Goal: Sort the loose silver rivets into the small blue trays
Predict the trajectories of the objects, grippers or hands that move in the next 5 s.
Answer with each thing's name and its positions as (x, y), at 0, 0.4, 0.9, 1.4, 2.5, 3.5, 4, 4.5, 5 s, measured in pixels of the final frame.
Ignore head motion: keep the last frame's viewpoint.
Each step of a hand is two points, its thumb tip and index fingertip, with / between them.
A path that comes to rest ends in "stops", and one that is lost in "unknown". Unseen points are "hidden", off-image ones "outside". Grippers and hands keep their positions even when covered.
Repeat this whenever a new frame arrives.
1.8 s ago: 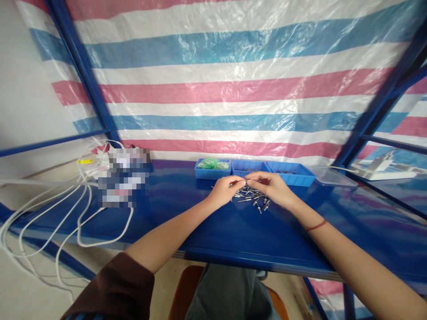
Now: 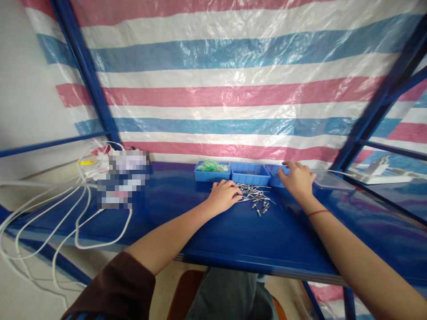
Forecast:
silver rivet: hidden hidden hidden hidden (245, 185) (245, 182) (281, 162) hidden hidden
left hand: (242, 197)/(242, 196) (239, 190)/(237, 193) (246, 185)/(245, 186) (242, 181)/(244, 180) (244, 185)/(245, 188) (244, 184)/(242, 185) (236, 187)/(240, 183) (239, 196)/(238, 195) (242, 187)/(242, 188)
right hand: (281, 169)/(282, 165) (253, 183)/(250, 185) (245, 187)/(239, 188) (250, 181)/(248, 181) (256, 181)/(254, 180) (248, 182)/(245, 181) (283, 165)/(282, 168) (256, 180)/(253, 181) (243, 191)/(242, 193)

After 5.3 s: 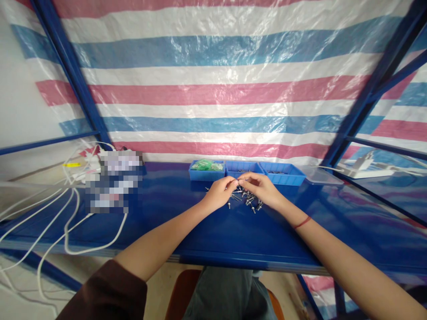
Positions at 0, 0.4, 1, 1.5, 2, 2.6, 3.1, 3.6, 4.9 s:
left hand: (237, 182)/(238, 187) (235, 178)/(235, 179) (237, 179)/(238, 178) (237, 184)/(239, 180) (235, 195)/(234, 196) (236, 194)/(235, 196) (238, 186)/(240, 185) (237, 181)/(236, 181) (236, 185)/(236, 188)
right hand: (239, 182)/(237, 181) (241, 180)/(242, 183) (243, 179)/(241, 179) (247, 174)/(247, 173) (279, 167)/(279, 162) (251, 177)/(248, 174) (240, 182)/(239, 182) (242, 182)/(240, 181) (244, 188)/(241, 186)

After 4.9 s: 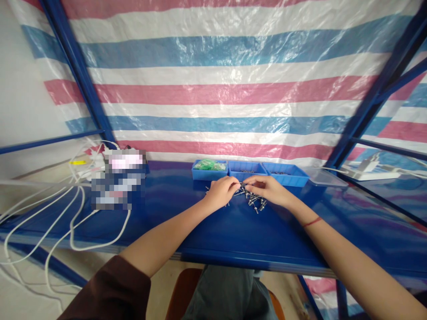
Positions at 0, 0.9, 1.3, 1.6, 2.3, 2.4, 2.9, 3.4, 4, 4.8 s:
pile of silver rivets: (248, 196) (248, 196) (248, 196) (248, 196) (248, 196) (247, 192) (253, 197) stops
silver rivet: (242, 184) (245, 186) (241, 180) (240, 179) (264, 169) hidden hidden hidden hidden hidden
left hand: (239, 185)/(239, 188) (245, 190)/(245, 189) (241, 182)/(238, 182) (242, 185)/(238, 181) (228, 210)/(227, 183) (231, 214)/(228, 185) (249, 202)/(241, 184) (261, 204)/(252, 181) (251, 189)/(251, 187) (244, 174)/(243, 175)
right hand: (248, 188)/(244, 186) (246, 183)/(246, 185) (247, 182)/(243, 183) (248, 181)/(246, 185) (267, 176)/(271, 180) (259, 183)/(266, 187) (247, 194)/(249, 200) (254, 194)/(247, 195) (250, 180)/(249, 182) (247, 179)/(248, 182)

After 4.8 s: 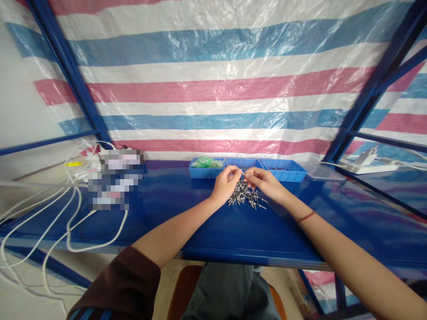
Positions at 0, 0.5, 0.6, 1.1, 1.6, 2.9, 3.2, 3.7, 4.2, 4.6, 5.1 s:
silver rivet: (243, 172) (245, 171) (245, 171) (279, 167) hidden hidden hidden hidden hidden hidden hidden
silver rivet: hidden hidden hidden hidden hidden (249, 181) (251, 179) (245, 172) (246, 173) (245, 169) hidden
left hand: (241, 171)/(240, 172) (242, 172)/(243, 173) (242, 172)/(243, 174) (256, 197)/(254, 191) (250, 195)/(251, 193) (248, 185)/(249, 186) (247, 180)/(251, 181) (243, 173)/(245, 171) (247, 177)/(247, 178) (246, 176)/(243, 171) (249, 194)/(247, 192)
right hand: (244, 176)/(245, 179) (247, 173)/(248, 174) (247, 172)/(250, 176) (281, 163)/(283, 165) (269, 166)/(268, 165) (252, 180)/(248, 184) (250, 186)/(247, 188) (247, 174)/(246, 177) (247, 173)/(247, 173) (248, 173)/(247, 177) (273, 165)/(275, 162)

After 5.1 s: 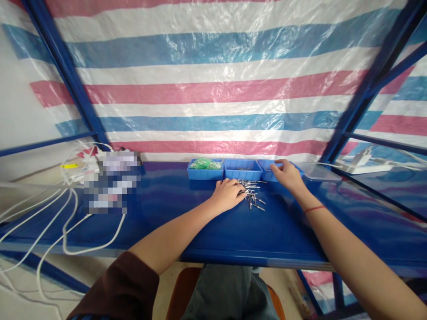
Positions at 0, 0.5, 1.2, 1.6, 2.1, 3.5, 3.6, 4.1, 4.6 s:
left hand: (247, 195)/(246, 193) (244, 184)/(246, 183) (242, 178)/(244, 177) (243, 178)/(246, 178) (244, 179)/(242, 174) (240, 181)/(241, 182) (240, 182)/(241, 183) (239, 177)/(241, 175) (240, 176)/(242, 175)
right hand: (271, 166)/(273, 163) (248, 187)/(244, 185) (245, 178)/(246, 179) (246, 176)/(245, 176) (248, 173)/(246, 176) (245, 183)/(243, 183) stops

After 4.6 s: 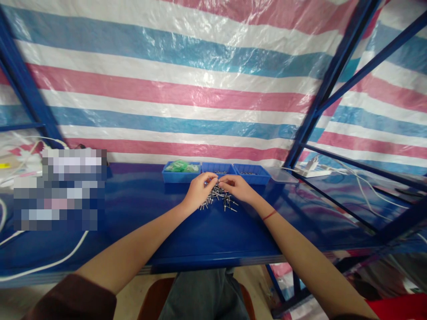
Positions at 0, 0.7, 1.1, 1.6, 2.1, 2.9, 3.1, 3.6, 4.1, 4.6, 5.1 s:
silver rivet: (218, 180) (249, 170) hidden hidden hidden hidden hidden hidden hidden hidden hidden
silver rivet: hidden hidden hidden (223, 186) (220, 182) (221, 177) (244, 167) hidden hidden hidden hidden
silver rivet: hidden hidden hidden hidden hidden hidden hidden hidden (218, 186) (220, 183) (218, 176)
left hand: (216, 180)/(217, 179) (221, 198)/(222, 193) (219, 195)/(219, 195) (223, 188)/(224, 187) (220, 184)/(219, 188) (219, 184)/(219, 177) (224, 196)/(224, 188) (223, 201)/(221, 200) (217, 181)/(219, 183) (221, 187)/(222, 188) (218, 184)/(217, 180)
right hand: (218, 184)/(218, 185) (250, 168)/(251, 170) (228, 185)/(226, 187) (218, 192)/(218, 194) (221, 182)/(222, 185) (226, 178)/(225, 183) (245, 168)/(243, 170) (245, 170)/(243, 172) (218, 190)/(217, 193) (220, 183)/(222, 184) (225, 178)/(224, 183)

